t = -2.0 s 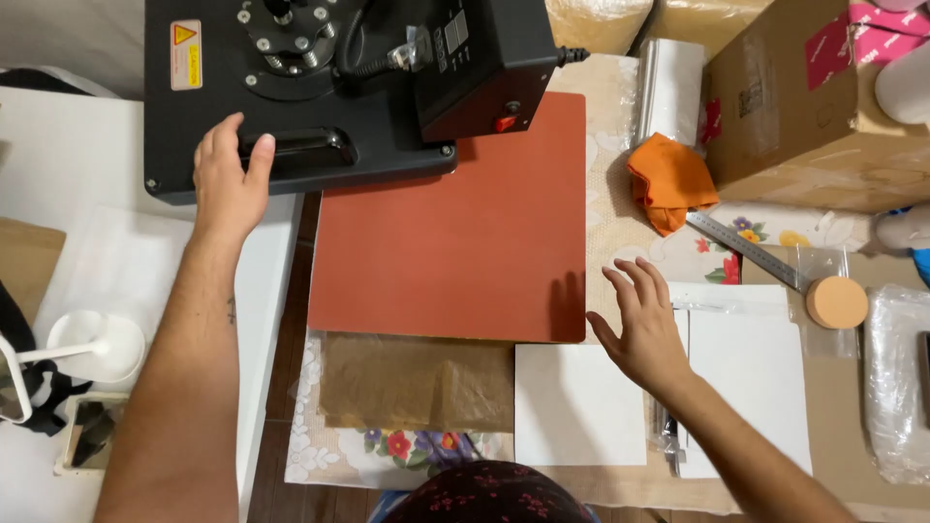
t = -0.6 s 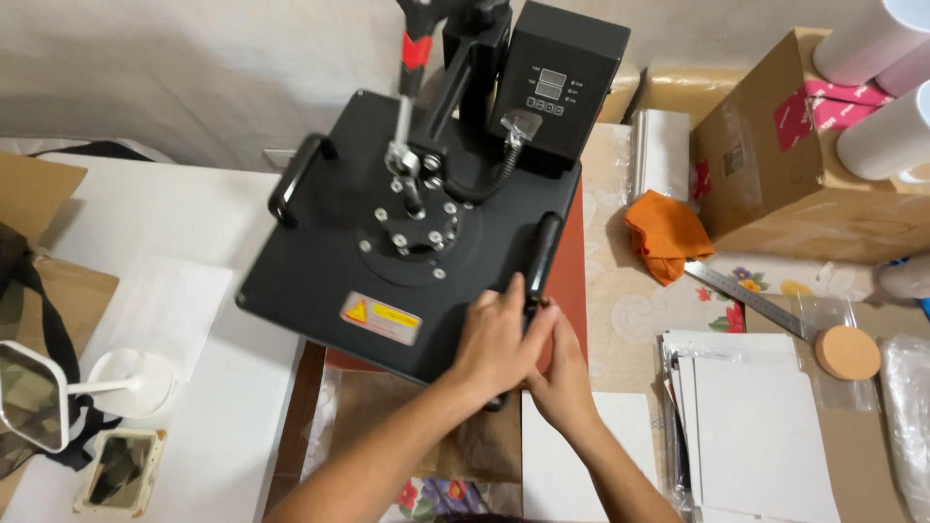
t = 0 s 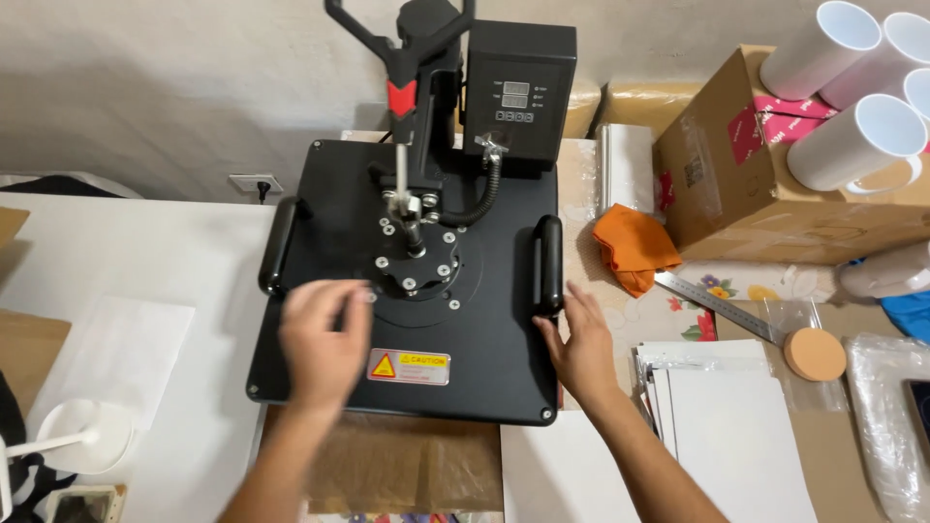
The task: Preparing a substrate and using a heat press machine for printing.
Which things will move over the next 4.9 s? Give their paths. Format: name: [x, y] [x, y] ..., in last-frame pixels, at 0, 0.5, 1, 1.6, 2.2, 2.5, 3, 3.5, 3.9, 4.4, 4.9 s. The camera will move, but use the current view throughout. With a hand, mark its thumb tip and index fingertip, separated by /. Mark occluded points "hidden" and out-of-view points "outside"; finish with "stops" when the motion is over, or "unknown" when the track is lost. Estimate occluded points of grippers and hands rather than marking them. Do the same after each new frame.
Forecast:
black heat press swing head: [411, 269] [329, 240] [315, 235] [322, 233] [306, 214] [287, 180] [284, 161] [277, 172] stops
orange cloth: [634, 245] [634, 245] [634, 245] [634, 245] [634, 245] [634, 245] [634, 245] [634, 237] [679, 271] [671, 444] [665, 470]
left hand: [358, 292]/[364, 288] [455, 308]/[442, 268] [437, 295]/[430, 260] [444, 293]/[434, 258] [395, 298]/[400, 258] [319, 282]/[331, 248] [292, 273]/[277, 235] [584, 457]/[576, 429] [635, 430]/[594, 389] [658, 415]/[643, 381] [447, 211]/[412, 175]
right hand: [536, 320]/[556, 303] [414, 372]/[410, 362] [488, 170]/[547, 161] [496, 176]/[554, 167] [598, 494]/[575, 452] unknown

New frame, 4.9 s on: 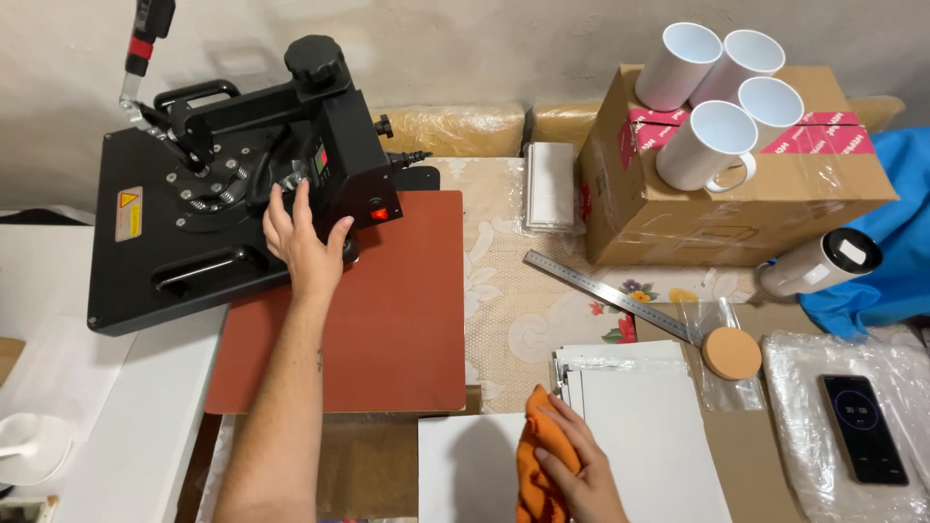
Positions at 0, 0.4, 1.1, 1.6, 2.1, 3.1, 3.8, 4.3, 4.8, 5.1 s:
orange cloth: [545, 458] [557, 456] [559, 462] [559, 466] [559, 477] [706, 487] [756, 469] [729, 445] [722, 440] [723, 449]
left hand: [346, 218]/[308, 184] [343, 211]/[317, 182] [345, 212]/[316, 182] [345, 212]/[318, 183] [345, 215]/[312, 186] [683, 457]/[697, 439] [808, 449]/[795, 436] unknown
right hand: [540, 449]/[539, 409] [556, 447]/[558, 406] [557, 447]/[558, 408] [556, 448]/[559, 408] [557, 464]/[560, 419] [826, 487]/[799, 474] [876, 399]/[848, 393] [788, 401]/[774, 394] [789, 448]/[775, 442] [821, 456]/[798, 448]

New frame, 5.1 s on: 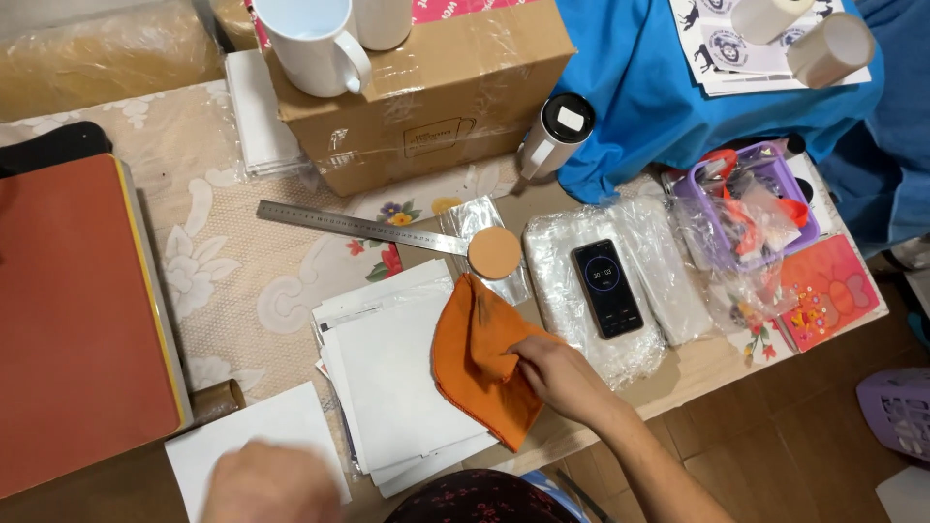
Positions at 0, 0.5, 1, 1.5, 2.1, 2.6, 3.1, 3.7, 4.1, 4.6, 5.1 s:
orange cloth: [482, 359] [551, 398] [481, 394] [656, 232] [572, 230] stops
white square sheet: [259, 436] [259, 436] [259, 436] [259, 436] [259, 436] [282, 461] [241, 516] [411, 368] [447, 409] [443, 442] [347, 443]
left hand: [406, 456]/[403, 417] [432, 404]/[454, 375] [414, 403]/[436, 383] [339, 387]/[318, 364] [267, 481]/[196, 487] [259, 487]/[177, 500] outside [323, 414]/[286, 393] [385, 441]/[365, 421] [371, 496]/[371, 483] [338, 468]/[331, 449]
right hand: [519, 360]/[506, 356] [612, 364]/[597, 368] [471, 422]/[451, 358] [664, 190]/[679, 155] [405, 416]/[389, 364] [427, 382]/[414, 333] [343, 465]/[338, 390] [464, 378]/[456, 369] [522, 403]/[503, 402] [528, 420]/[509, 418] [398, 441]/[383, 420]

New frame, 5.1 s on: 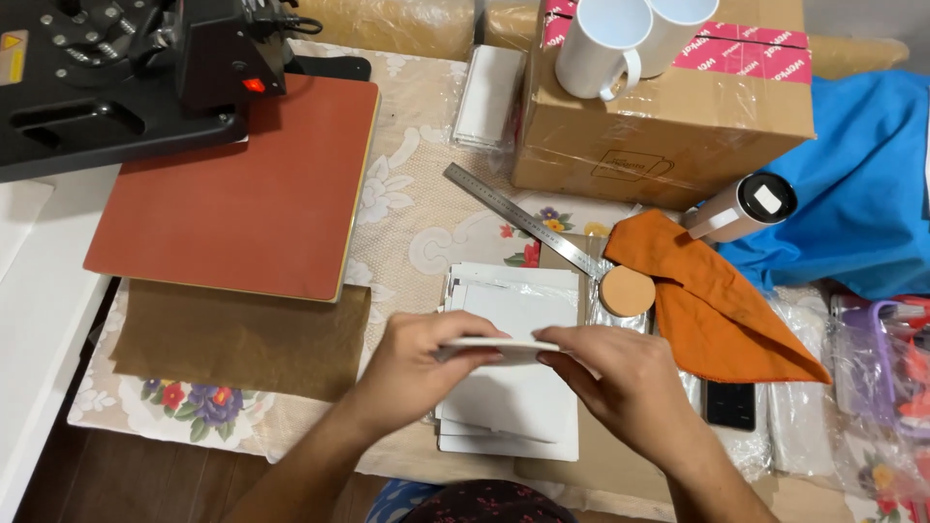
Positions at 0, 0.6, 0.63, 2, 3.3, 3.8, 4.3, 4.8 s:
white square sheet: [501, 346] [444, 326] [443, 328] [469, 293] [478, 335] stops
left hand: [492, 359]/[501, 338] [447, 346]/[448, 329] [447, 347]/[448, 330] [408, 325]/[412, 299] [418, 367]/[426, 337] [266, 364]/[267, 354] outside outside
right hand: [548, 362]/[546, 339] [517, 340]/[524, 335] [517, 337]/[524, 334] [546, 291]/[545, 289] [526, 358]/[534, 356] [502, 332]/[525, 304] [216, 334]/[209, 320] [80, 316]/[66, 302]

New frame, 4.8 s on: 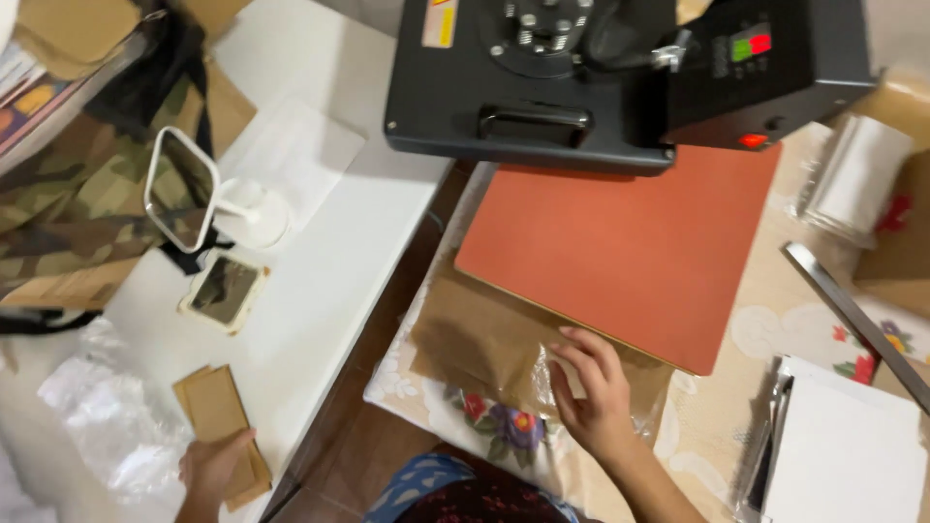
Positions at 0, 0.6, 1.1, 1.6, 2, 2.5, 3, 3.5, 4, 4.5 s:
white square sheet: [846, 453] [846, 453] [846, 453] [846, 453] [846, 453] [846, 453] [846, 453] [848, 479] [839, 484] [704, 367]
brown cardboard strip: [222, 429] [621, 339] [846, 446] [847, 442] [634, 416] [544, 369] [534, 373] stops
yellowish cardboard strip: [215, 433] [639, 347] [897, 460] [881, 460] [833, 432] [742, 390] [733, 359] stops
left hand: [257, 432]/[210, 455] [597, 393]/[565, 349] [776, 451]/[759, 402] [822, 470]/[770, 404] [600, 448]/[601, 383] [527, 394]/[537, 345] [706, 463]/[714, 446] [795, 473]/[747, 447] [772, 484]/[749, 455] [632, 310]/[649, 298]
right hand: [558, 366]/[558, 352] [612, 433]/[612, 384] [792, 458]/[770, 423] [802, 462]/[782, 431] [792, 442]/[778, 419] [730, 403]/[733, 387] [878, 461]/[904, 455] [892, 515]/[917, 506] [904, 505]/[905, 497] [767, 433]/[761, 428]

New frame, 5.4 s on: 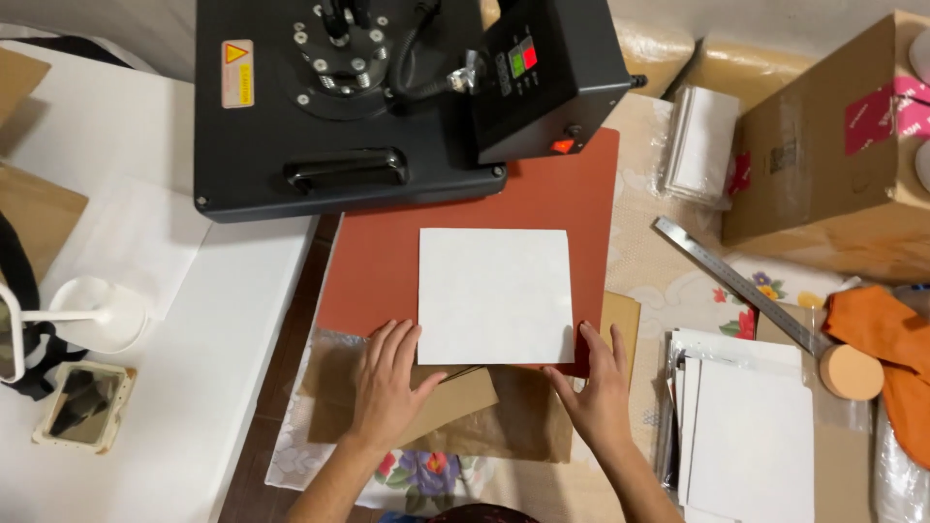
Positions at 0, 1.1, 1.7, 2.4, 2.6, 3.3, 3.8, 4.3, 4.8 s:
black heat press swing head: [346, 80] [345, 72] [336, 61] [342, 70] stops
white square sheet: [496, 296] [495, 291] [495, 291] [488, 282] [488, 275] [489, 245] [489, 234] stops
left hand: [445, 374]/[418, 326] [297, 158]/[325, 158] [275, 127]/[297, 122] [440, 355]/[416, 300] [441, 353]/[417, 290] [432, 296]/[415, 242] [432, 284]/[416, 238] [444, 418]/[440, 385] [452, 450]/[439, 408]
right hand: [549, 369]/[586, 326] [541, 366]/[579, 322] [539, 362]/[576, 319] [525, 351]/[566, 314] [521, 345]/[563, 310] [509, 315]/[555, 282] [510, 300]/[555, 268] [555, 396]/[581, 371] [497, 475]/[491, 442]

